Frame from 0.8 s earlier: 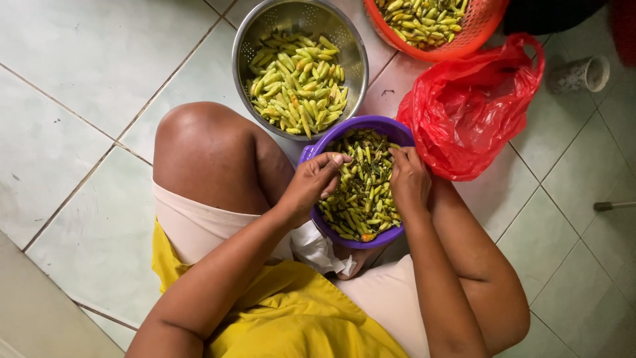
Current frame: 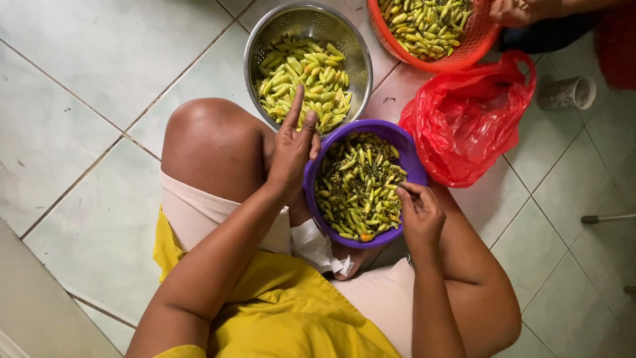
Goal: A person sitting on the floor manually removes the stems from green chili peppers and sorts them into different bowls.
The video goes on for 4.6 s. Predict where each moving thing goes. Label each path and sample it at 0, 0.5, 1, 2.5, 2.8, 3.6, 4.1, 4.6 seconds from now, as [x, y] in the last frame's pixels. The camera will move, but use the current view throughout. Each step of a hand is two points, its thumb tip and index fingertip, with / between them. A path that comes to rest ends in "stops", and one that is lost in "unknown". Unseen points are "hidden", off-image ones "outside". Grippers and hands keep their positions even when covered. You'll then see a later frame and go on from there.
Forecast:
purple plastic bowl: [365, 184] [365, 184] [365, 184] [365, 184] [365, 184] [390, 191] stops
green chili pepper: [400, 188] [375, 195] [353, 170] hidden hidden hidden hidden hidden
green chili pepper: hidden hidden hidden [375, 198] [365, 183] hidden hidden hidden
left hand: [311, 114]/[302, 87] [379, 204]/[383, 196] [362, 174]/[361, 170] [384, 199]/[396, 199] [361, 171]/[378, 185] [298, 120]/[325, 127] [305, 127]/[326, 132] [304, 122]/[326, 127]
right hand: [399, 192]/[402, 186] [386, 203]/[392, 199] [404, 187]/[404, 171] [383, 211]/[385, 198] [393, 213]/[415, 200] [331, 166]/[335, 165] [291, 141]/[278, 135] [329, 128]/[339, 100]

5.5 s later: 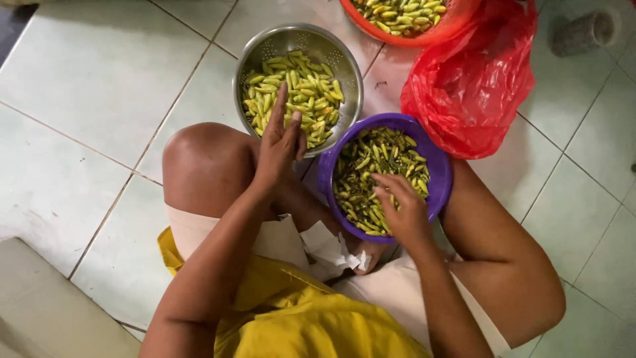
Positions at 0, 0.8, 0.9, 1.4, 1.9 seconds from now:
plump yellow-green chili pepper: hidden [393, 189] [395, 190] [404, 181] [377, 192]
left hand: [296, 114]/[282, 82] [325, 146]/[335, 136] [333, 153]/[343, 146] [362, 185]/[374, 179] [376, 195]/[378, 194]
right hand: [379, 190]/[373, 176] [391, 195]/[386, 180] [387, 195]/[392, 184] [411, 184]/[413, 173] [386, 190]/[386, 189]

